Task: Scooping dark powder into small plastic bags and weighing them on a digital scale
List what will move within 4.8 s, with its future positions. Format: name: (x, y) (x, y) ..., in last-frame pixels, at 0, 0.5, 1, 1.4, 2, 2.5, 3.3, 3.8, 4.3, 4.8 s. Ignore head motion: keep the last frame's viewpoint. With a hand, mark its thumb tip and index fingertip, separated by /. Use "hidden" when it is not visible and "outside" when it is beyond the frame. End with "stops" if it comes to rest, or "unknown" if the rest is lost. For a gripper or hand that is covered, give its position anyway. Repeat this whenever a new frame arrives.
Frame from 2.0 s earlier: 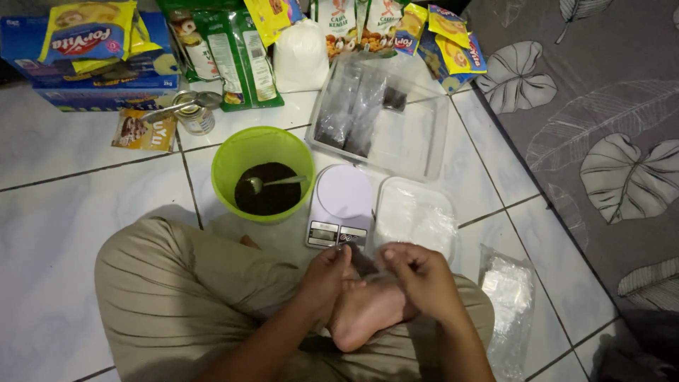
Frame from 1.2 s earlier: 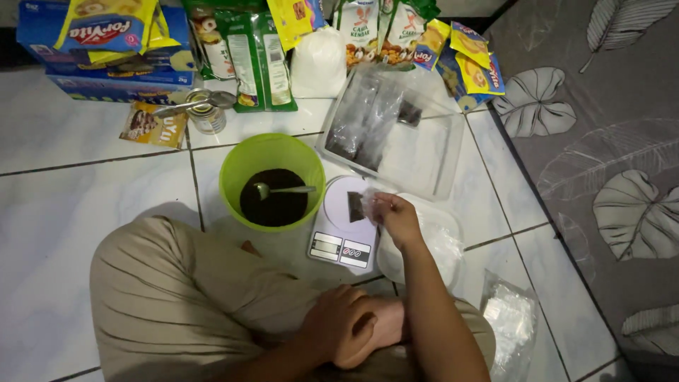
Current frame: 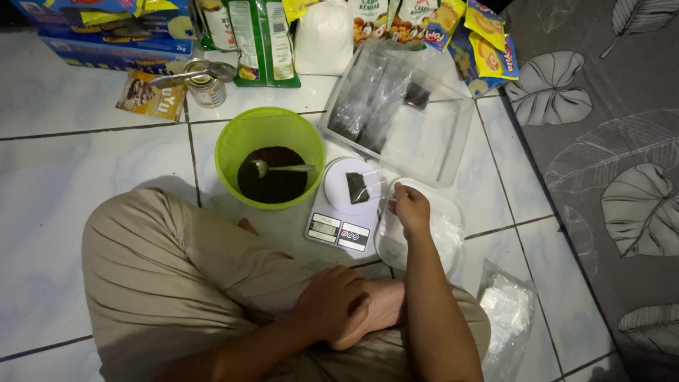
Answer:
small clear plastic bag of dark powder: (362, 187) (360, 187) (343, 233) (322, 204) (311, 191) (311, 192) (313, 192) (316, 191) (312, 190) (317, 209)
left hand: (367, 304)/(362, 296) (363, 303)/(364, 293) (338, 245)/(332, 216) (315, 222)/(317, 209) (307, 211)/(320, 214) (309, 211)/(318, 216) (312, 211)/(323, 215) (314, 212)/(325, 216) (309, 214)/(316, 210) (308, 219)/(312, 205)
right hand: (398, 184)/(395, 190) (382, 190)/(387, 182) (374, 205)/(364, 202) (325, 178)/(314, 169) (305, 161)/(299, 157) (310, 161)/(299, 160) (314, 162)/(307, 155) (317, 165)/(311, 158) (320, 172)/(307, 158) (334, 215)/(329, 166)

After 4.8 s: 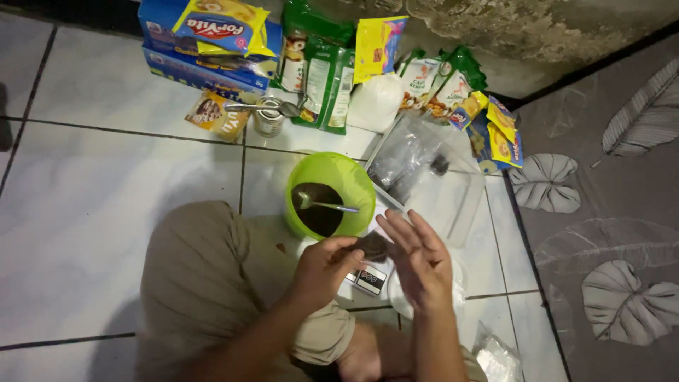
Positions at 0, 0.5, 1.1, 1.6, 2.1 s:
small clear plastic bag of dark powder: (375, 246) (386, 266) (387, 232) stops
left hand: (360, 253)/(361, 241) (347, 243)/(359, 253) (379, 332)/(374, 326) stops
right hand: (412, 255)/(408, 214) (429, 249)/(427, 250) (412, 225)/(406, 232) (426, 230)/(415, 237) (427, 231)/(416, 237)

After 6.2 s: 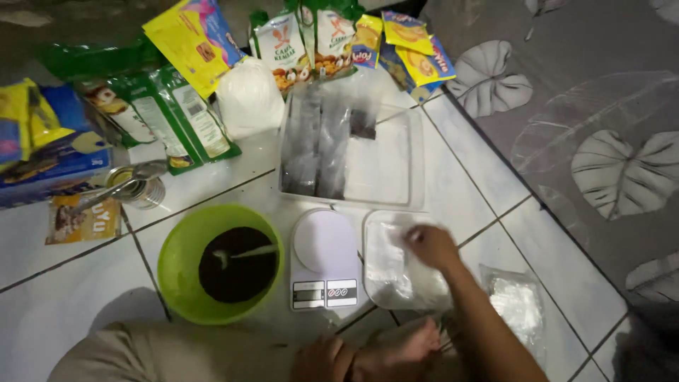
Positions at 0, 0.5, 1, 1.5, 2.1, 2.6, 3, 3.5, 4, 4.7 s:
small clear plastic bag: (399, 246) (402, 269) (353, 362) (336, 331) (334, 349) (331, 339) (335, 341) (327, 339) (157, 337) (169, 303)
metal spoon: (242, 255) (242, 255) (242, 255) (242, 255) (242, 255) (242, 255) (242, 255) (242, 255) (242, 255) (251, 241)
left hand: (359, 375)/(350, 358) (350, 369)/(344, 356) (337, 354)/(334, 316) (329, 343)/(321, 317) (323, 343)/(316, 326) (317, 327)/(301, 307) (334, 353)/(337, 340) (314, 339)/(321, 341) (122, 346)/(123, 356) (146, 292)/(138, 291)
right hand: (401, 232)/(410, 231) (416, 252)/(413, 252) (357, 337)/(349, 331) (350, 315)/(355, 304) (340, 330)/(333, 351) (341, 330)/(333, 345) (335, 338)/(326, 344) (379, 316)/(337, 336) (302, 291)/(289, 279) (261, 230)/(270, 235)

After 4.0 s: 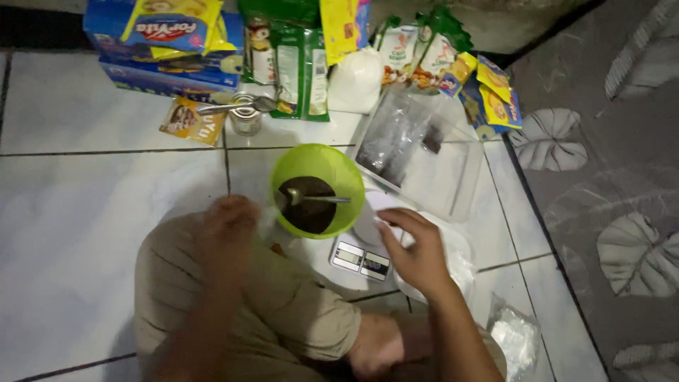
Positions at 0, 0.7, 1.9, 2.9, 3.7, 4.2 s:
small clear plastic bag: (258, 220) (263, 202) (283, 191) (311, 186) (288, 188) (282, 187)
metal spoon: (313, 198) (319, 190) (327, 189) (347, 185) (321, 187) (304, 183)
left hand: (233, 214)/(230, 223) (248, 187)/(244, 184) (265, 194)/(263, 190) (301, 190)/(301, 186) (270, 190)/(268, 187) (266, 190)/(266, 188)
right hand: (380, 228)/(374, 214) (332, 184)/(335, 191) (333, 187)/(334, 191) (358, 185)/(363, 188) (332, 186)/(336, 188) (309, 193)/(315, 196)

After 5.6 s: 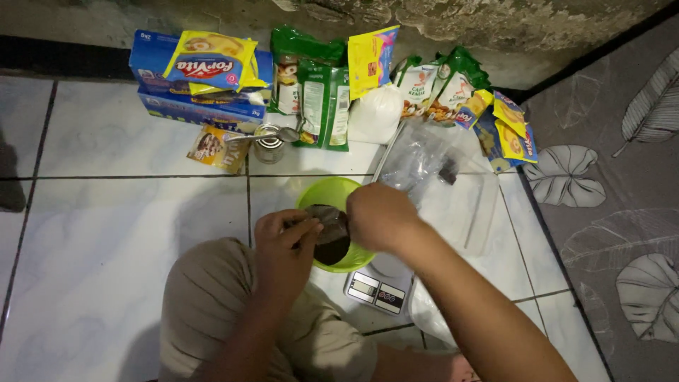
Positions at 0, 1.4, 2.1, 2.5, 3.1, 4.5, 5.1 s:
small clear plastic bag: (328, 226) (423, 320) (404, 329) (403, 253) (390, 247) stops
metal spoon: (345, 219) (328, 220) stops
left hand: (316, 223)/(316, 219) (387, 309)/(389, 299) (386, 310)/(390, 313) (413, 368)/(416, 360) (409, 363)/(408, 356) stops
right hand: (359, 224)/(363, 226) (452, 315)/(428, 292) (438, 318)/(426, 313) (427, 252)/(418, 249) (434, 244)/(433, 238) (434, 248)/(431, 242) (413, 252)/(422, 244)

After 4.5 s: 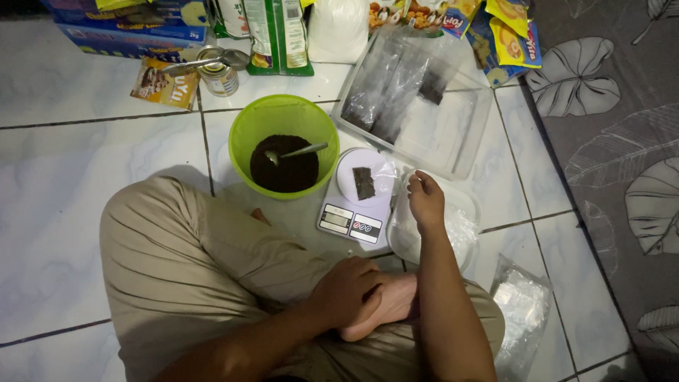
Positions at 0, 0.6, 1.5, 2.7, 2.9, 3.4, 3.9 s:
small clear plastic bag: (368, 181) (367, 181) (308, 207) (258, 178) stops
metal spoon: (292, 154) (292, 154) (292, 154) (298, 158) (300, 158) (304, 158) (320, 151)
left hand: (378, 292)/(383, 283) (378, 292)/(379, 284) (316, 213)/(313, 209) (214, 169)/(234, 179) stops
right hand: (414, 177)/(414, 173) (392, 184)/(404, 176) (341, 197)/(350, 179) (306, 165)/(296, 158) (300, 170)/(300, 167) (306, 159)/(307, 155) (340, 160)/(333, 152)

